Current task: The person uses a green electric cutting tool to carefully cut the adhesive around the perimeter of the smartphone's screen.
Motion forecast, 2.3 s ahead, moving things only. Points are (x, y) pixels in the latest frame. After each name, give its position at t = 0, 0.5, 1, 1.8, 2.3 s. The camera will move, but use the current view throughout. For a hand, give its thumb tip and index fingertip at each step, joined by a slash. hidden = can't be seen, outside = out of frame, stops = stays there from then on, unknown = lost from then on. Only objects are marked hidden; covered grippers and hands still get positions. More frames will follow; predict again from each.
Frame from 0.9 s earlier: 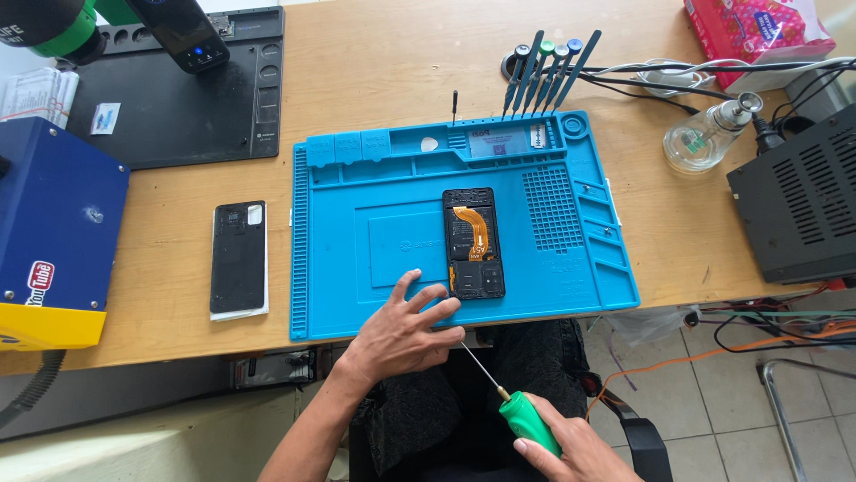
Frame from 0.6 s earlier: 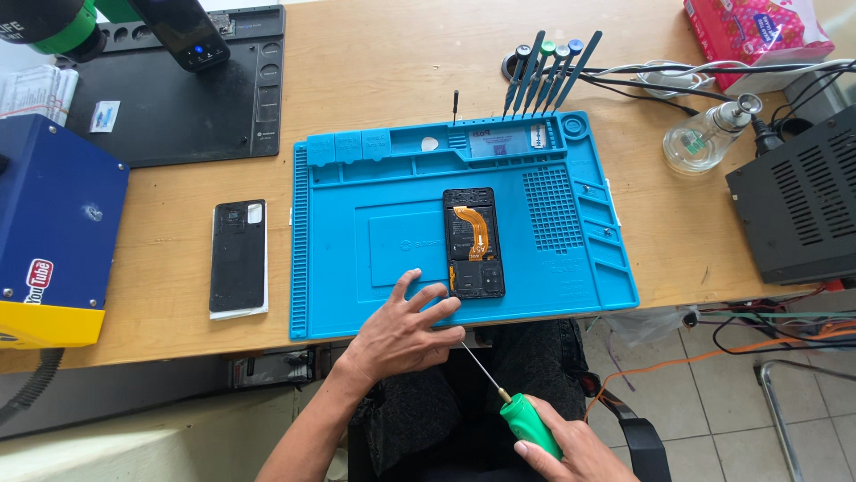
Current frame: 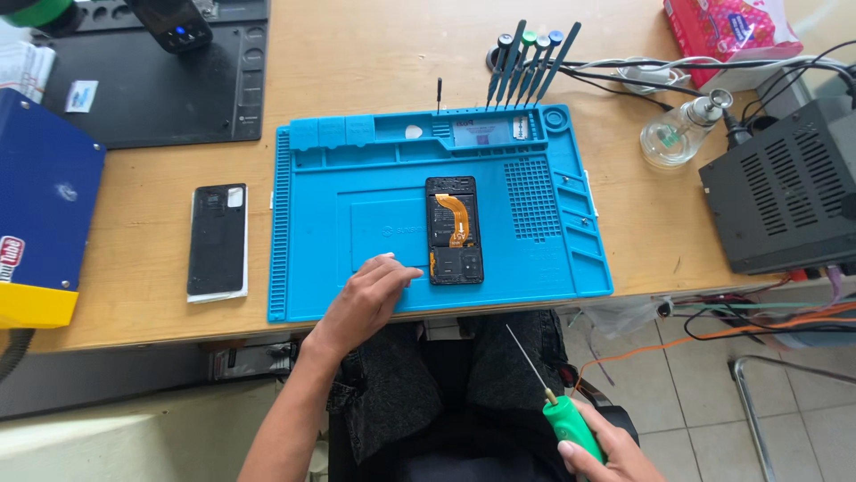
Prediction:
green electric cutting tool: (568, 424) (523, 382) (519, 366) (513, 357) (513, 336)
left hand: (408, 286)/(421, 273) (399, 270)/(402, 258) (309, 173)/(310, 152) (300, 164)/(302, 141) (491, 296)/(483, 240)
right hand: (563, 442)/(552, 398) (514, 387)/(500, 354) (512, 371)/(497, 348) (509, 347)/(485, 333) (516, 324)/(483, 321)

